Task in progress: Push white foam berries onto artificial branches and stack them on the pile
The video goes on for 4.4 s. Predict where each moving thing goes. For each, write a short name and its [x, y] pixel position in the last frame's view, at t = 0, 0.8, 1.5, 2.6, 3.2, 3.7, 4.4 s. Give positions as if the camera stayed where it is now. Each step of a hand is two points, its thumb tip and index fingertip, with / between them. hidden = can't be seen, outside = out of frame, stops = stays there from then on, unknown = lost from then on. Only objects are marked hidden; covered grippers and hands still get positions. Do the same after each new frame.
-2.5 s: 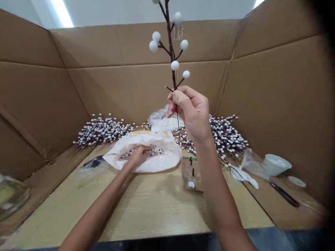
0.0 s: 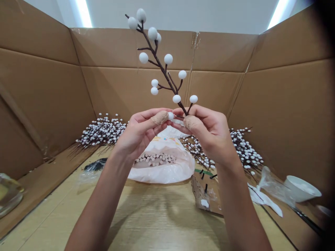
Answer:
brown artificial branch with white berries: [165, 74] [159, 85] [158, 85] [158, 87] [157, 89] [133, 93] [129, 99]
white foam berry: [171, 116] [172, 121] [173, 122] [175, 123] [174, 123] [144, 118] [139, 128]
left hand: [167, 115]/[170, 112] [172, 120]/[173, 118] [174, 121]/[174, 119] [177, 123]/[176, 120] [176, 123]/[175, 120] [136, 104]/[142, 100] [139, 104]/[131, 99]
right hand: [183, 117]/[186, 129] [182, 123]/[181, 133] [182, 124]/[190, 136] [181, 123]/[185, 134] [179, 123]/[186, 134] [156, 129]/[154, 133] [149, 135]/[146, 137]

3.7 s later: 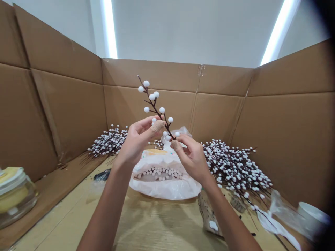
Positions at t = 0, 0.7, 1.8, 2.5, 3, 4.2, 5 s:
brown artificial branch with white berries: [159, 114] [155, 119] [157, 119] [154, 131] [162, 130] [183, 133] [183, 134]
white foam berry: [165, 134] [161, 141] [160, 144] [156, 150] [164, 156] [184, 163] [182, 163]
white foam berry: hidden hidden hidden hidden [181, 142] [197, 134] [192, 136]
left hand: [163, 123]/[165, 120] [165, 123]/[157, 119] [166, 130]/[154, 123] [160, 136]/[153, 126] [171, 137]/[161, 124] [194, 146]/[181, 134] [194, 146]/[178, 135]
right hand: [173, 143]/[171, 147] [167, 148]/[164, 149] [164, 184]/[165, 182] [160, 178]/[159, 177] [182, 140]/[178, 140] [201, 131]/[198, 130] [193, 134]/[190, 132]

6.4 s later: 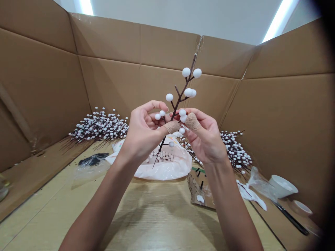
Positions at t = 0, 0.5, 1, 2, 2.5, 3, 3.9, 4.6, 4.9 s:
brown artificial branch with white berries: [173, 115] [174, 116] [187, 117] [220, 115] [223, 111] [221, 115] [215, 118] [201, 119] [201, 120]
left hand: [185, 125]/[170, 114] [186, 124]/[167, 110] [189, 125]/[180, 113] [159, 156]/[158, 157] [157, 158]/[159, 160] unknown
right hand: [186, 116]/[183, 113] [188, 115]/[185, 113] [194, 107]/[189, 107] [223, 100]/[221, 100] [223, 102]/[216, 102] [221, 106]/[212, 110] [212, 106]/[212, 107] [197, 113]/[198, 117] [199, 116]/[199, 120]

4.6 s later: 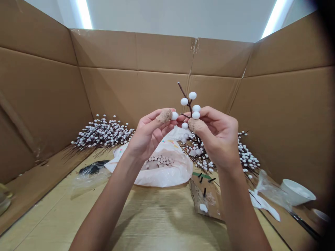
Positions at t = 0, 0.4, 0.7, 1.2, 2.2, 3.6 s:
brown artificial branch with white berries: [193, 125] [194, 127] [195, 127] [194, 129] [193, 133] [158, 131]
white foam berry: [174, 116] [176, 117] [178, 118] [178, 120] [181, 123] hidden
left hand: [171, 113]/[175, 111] [172, 115]/[177, 112] [173, 115]/[178, 114] [176, 118]/[177, 117] [182, 122]/[180, 119] [154, 109]/[158, 110]
right hand: [189, 120]/[190, 124] [191, 123]/[191, 127] [191, 123]/[193, 130] [189, 127]/[191, 133] [188, 125]/[183, 129] [157, 133]/[155, 137]

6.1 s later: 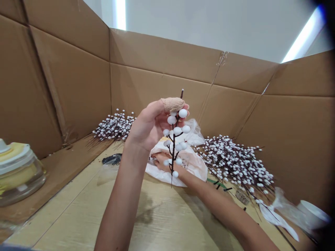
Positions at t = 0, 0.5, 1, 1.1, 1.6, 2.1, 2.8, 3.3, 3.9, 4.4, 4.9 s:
brown artificial branch with white berries: [174, 138] [181, 142] [184, 151] [189, 151] [210, 152] [218, 154] [212, 155] [207, 154] [209, 152] [219, 150] [212, 139]
white foam berry: hidden hidden hidden hidden [247, 121] [253, 129] [244, 131] [236, 130] [236, 131] [242, 128] [219, 107]
left hand: [175, 88]/[183, 102] [191, 103]/[192, 114] [202, 124]/[202, 130] [206, 125]/[207, 131] [228, 133]/[233, 137] [239, 144]/[241, 143] [238, 143]/[239, 144] [234, 138]/[236, 142] [237, 137]/[237, 142] [237, 138]/[235, 138] [220, 117]/[218, 117]

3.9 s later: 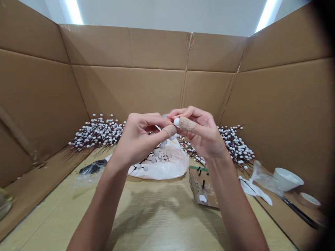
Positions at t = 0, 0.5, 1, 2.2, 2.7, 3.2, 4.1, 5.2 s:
brown artificial branch with white berries: [152, 151] [163, 147] [156, 136] [102, 123] [105, 132] hidden hidden hidden
white foam berry: [176, 122] [181, 119] [158, 99] [105, 110] hidden hidden hidden hidden
left hand: [179, 129]/[180, 133] [181, 129]/[181, 130] [160, 110]/[160, 110] unknown
right hand: [179, 122]/[183, 124] [184, 119]/[182, 119] [165, 166]/[158, 146] [86, 128]/[90, 129] [96, 135]/[100, 136] [168, 119]/[171, 123] [225, 167]/[226, 163] [227, 124]/[229, 122]

